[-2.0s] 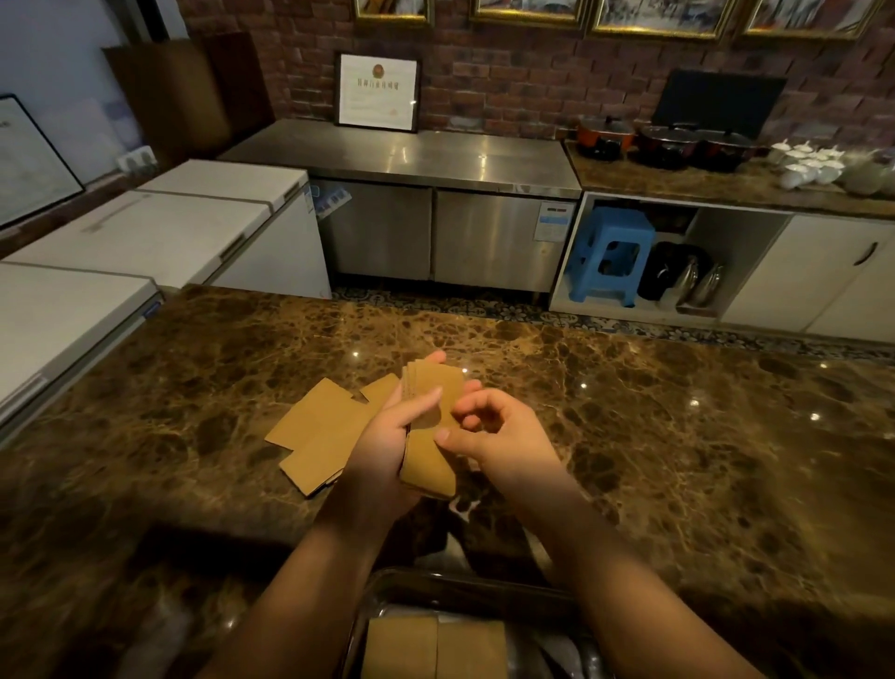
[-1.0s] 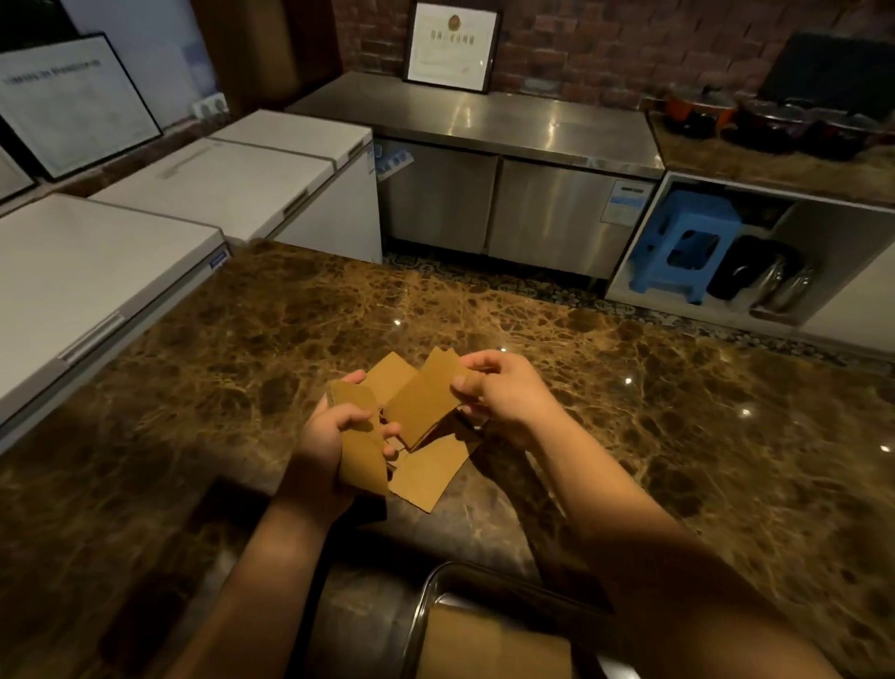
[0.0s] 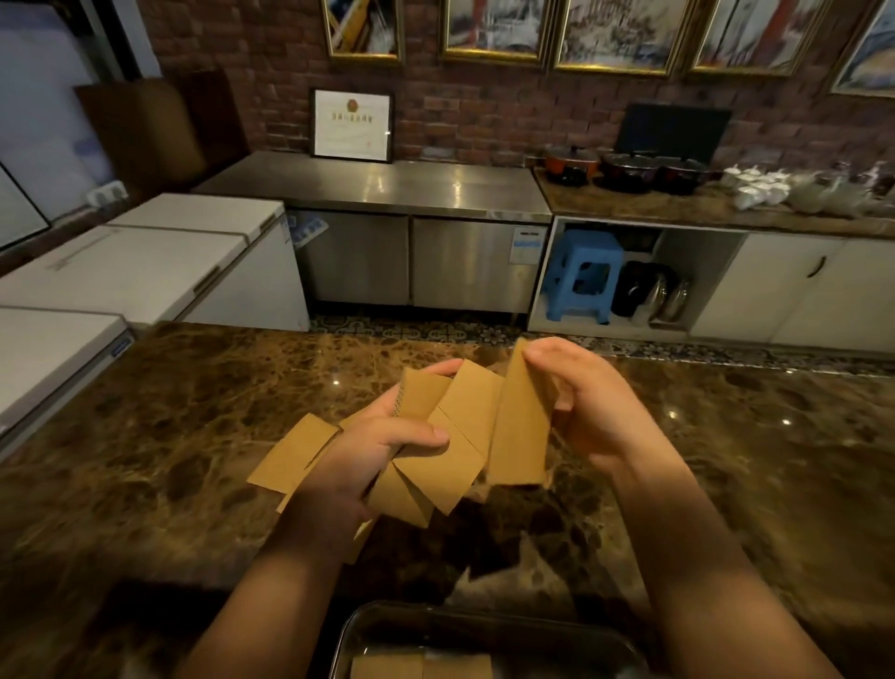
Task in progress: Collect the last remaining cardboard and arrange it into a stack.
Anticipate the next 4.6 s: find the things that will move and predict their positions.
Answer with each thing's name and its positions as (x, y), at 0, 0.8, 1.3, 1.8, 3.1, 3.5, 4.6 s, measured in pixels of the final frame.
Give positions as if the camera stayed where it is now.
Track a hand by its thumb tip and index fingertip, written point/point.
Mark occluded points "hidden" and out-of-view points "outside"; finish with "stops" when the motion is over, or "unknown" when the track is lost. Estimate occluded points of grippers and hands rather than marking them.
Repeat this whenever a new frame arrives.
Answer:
stack of brown cardboard sleeves: (413, 455) (379, 399) (415, 440) (418, 412) (289, 494) (353, 459) (404, 435)
few brown cardboard sleeves: (519, 416) (465, 442) (466, 379) hidden hidden hidden hidden
few brown cardboard sleeves: hidden hidden hidden hidden (393, 400) (419, 384) (467, 357)
left hand: (448, 444)/(461, 367) (366, 335)/(387, 319) (433, 387)/(429, 335) (394, 348)/(417, 333) (293, 436)/(305, 434) (387, 341)/(420, 363) (399, 348)/(430, 358)
right hand: (522, 348)/(511, 360) (481, 361)/(471, 366) (508, 358)/(506, 367) (444, 413)/(448, 402) (407, 390)/(407, 389) (432, 373)/(430, 355) (463, 376)/(469, 352)

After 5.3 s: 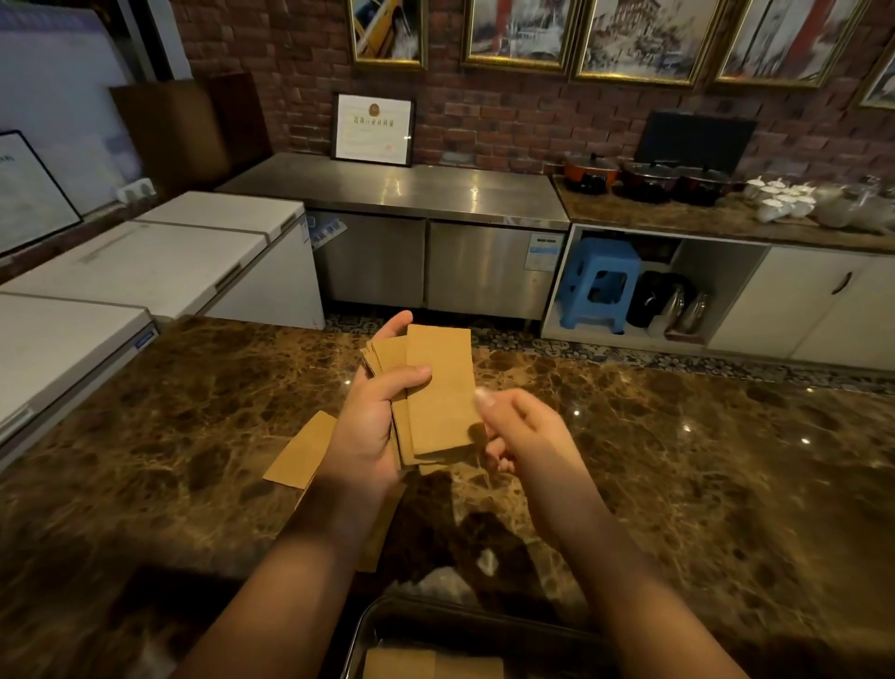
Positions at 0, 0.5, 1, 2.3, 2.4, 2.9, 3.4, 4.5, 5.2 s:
stack of brown cardboard sleeves: (427, 396) (435, 444) (446, 457) (234, 489) (244, 485) (224, 489) (226, 491) (445, 403) (439, 396)
few brown cardboard sleeves: (378, 535) (378, 535) hidden (348, 464) (331, 458) (329, 441) (313, 444) (531, 390) (504, 400)
left hand: (431, 369)/(419, 315) (453, 402)/(451, 335) (441, 372)/(488, 403) (250, 462)/(270, 468) (258, 455)/(276, 460) (238, 460)/(276, 466) (250, 460)/(280, 467) (426, 331)/(466, 320) (443, 348)/(459, 318)
right hand: (466, 402)/(462, 415) (510, 378)/(498, 373) (454, 371)/(449, 368) (372, 451)/(362, 457) (359, 443)/(346, 451) (332, 432)/(335, 433) (313, 439)/(322, 440) (537, 370)/(524, 358) (501, 379)/(501, 358)

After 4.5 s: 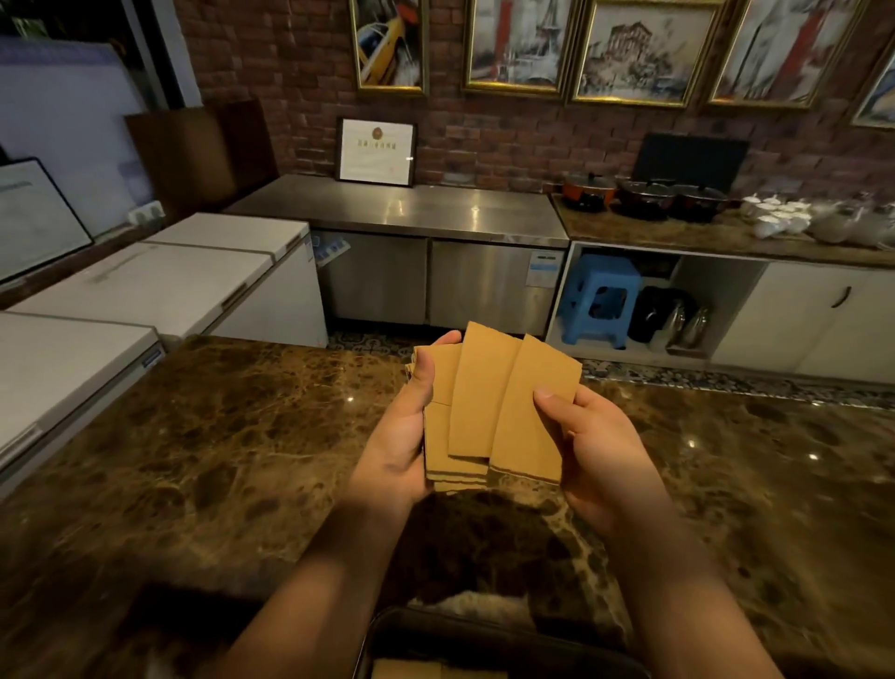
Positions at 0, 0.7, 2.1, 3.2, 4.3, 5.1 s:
stack of brown cardboard sleeves: (447, 420) (442, 414) (420, 406) (401, 382) (451, 409) (475, 402)
few brown cardboard sleeves: (531, 407) (504, 417) (522, 403) (468, 432) hidden hidden
left hand: (429, 351)/(468, 340) (445, 367)/(460, 338) (431, 389)/(431, 333) (409, 360)/(401, 321) (414, 355)/(440, 337) (477, 359)/(468, 325)
right hand: (537, 388)/(524, 376) (502, 396)/(502, 376) (535, 411)/(517, 391) (467, 408)/(461, 390) (474, 402)/(489, 372) (499, 408)/(486, 409)

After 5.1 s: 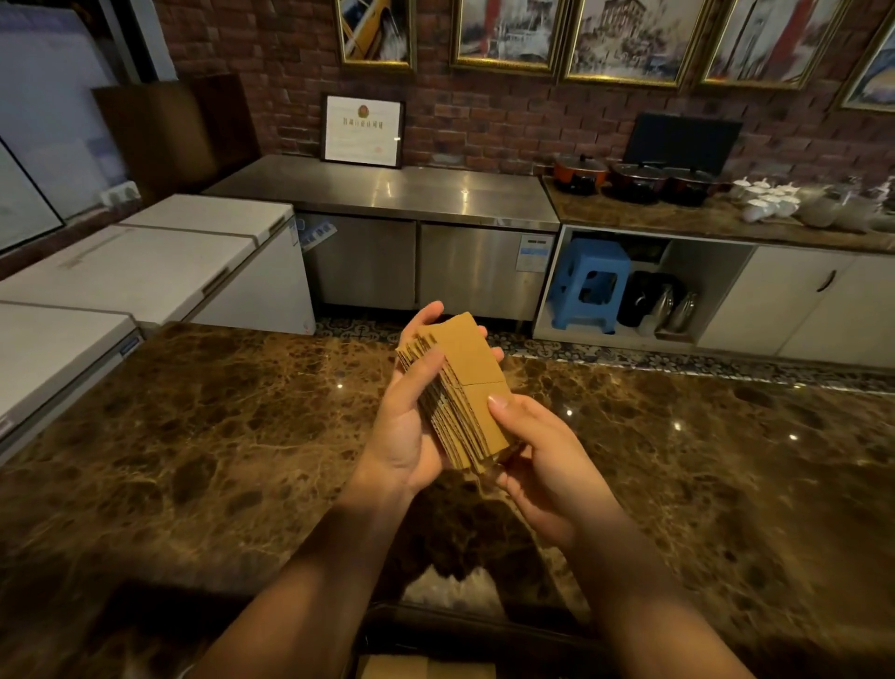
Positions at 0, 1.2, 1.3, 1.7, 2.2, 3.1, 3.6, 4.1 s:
stack of brown cardboard sleeves: (461, 392) (479, 461) (481, 462) (443, 419) (431, 382) (500, 425) (494, 460) (502, 462)
left hand: (463, 348)/(454, 312) (500, 462)/(509, 386) (497, 467)/(511, 393) (449, 399)/(459, 337) (439, 363)/(414, 308) (479, 376)/(481, 392) (468, 424)/(473, 406) (464, 423)/(477, 415)
right hand: (487, 398)/(473, 399) (472, 366)/(470, 379) (481, 346)/(478, 358) (565, 314)/(557, 291) (468, 417)/(462, 393) (506, 449)/(519, 409) (523, 440)/(521, 427) (531, 444)/(538, 424)

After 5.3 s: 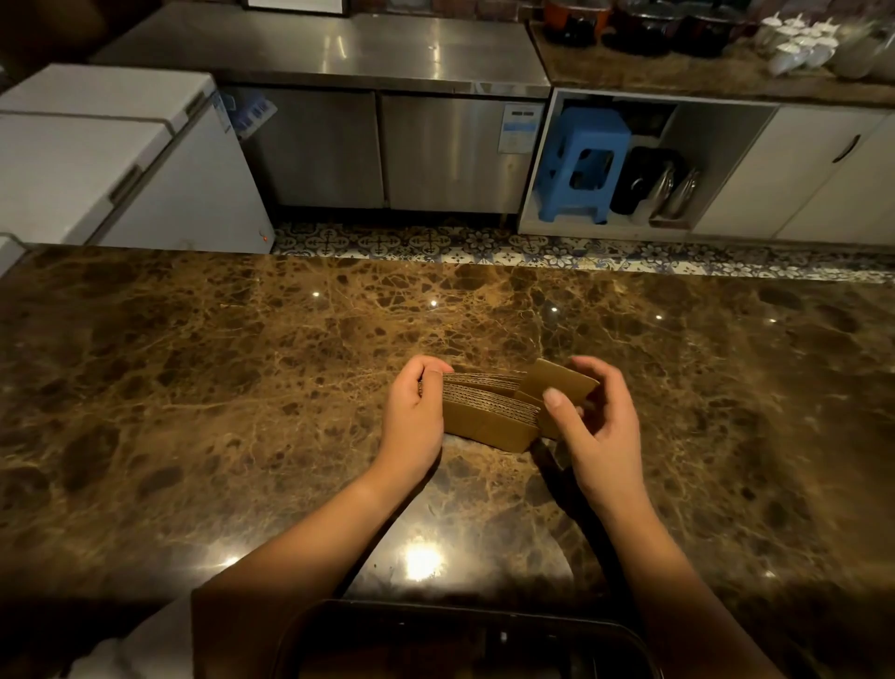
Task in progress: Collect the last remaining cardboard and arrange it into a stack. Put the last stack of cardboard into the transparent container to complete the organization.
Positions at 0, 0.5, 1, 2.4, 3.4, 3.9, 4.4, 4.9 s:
stack of brown cardboard sleeves: (489, 410) (492, 411) (486, 410) (485, 408) outside outside outside outside
single brown cardboard sleeve: (559, 392) (561, 327) hidden hidden hidden hidden hidden hidden
left hand: (434, 366)/(456, 378) (432, 368)/(454, 380) (432, 364)/(459, 362) (439, 361)/(457, 347) unknown
right hand: (545, 395)/(562, 363) (595, 340)/(617, 362) (525, 359)/(514, 386) (468, 428)/(487, 389) outside outside/(517, 655) outside/(563, 649) outside/(551, 653)

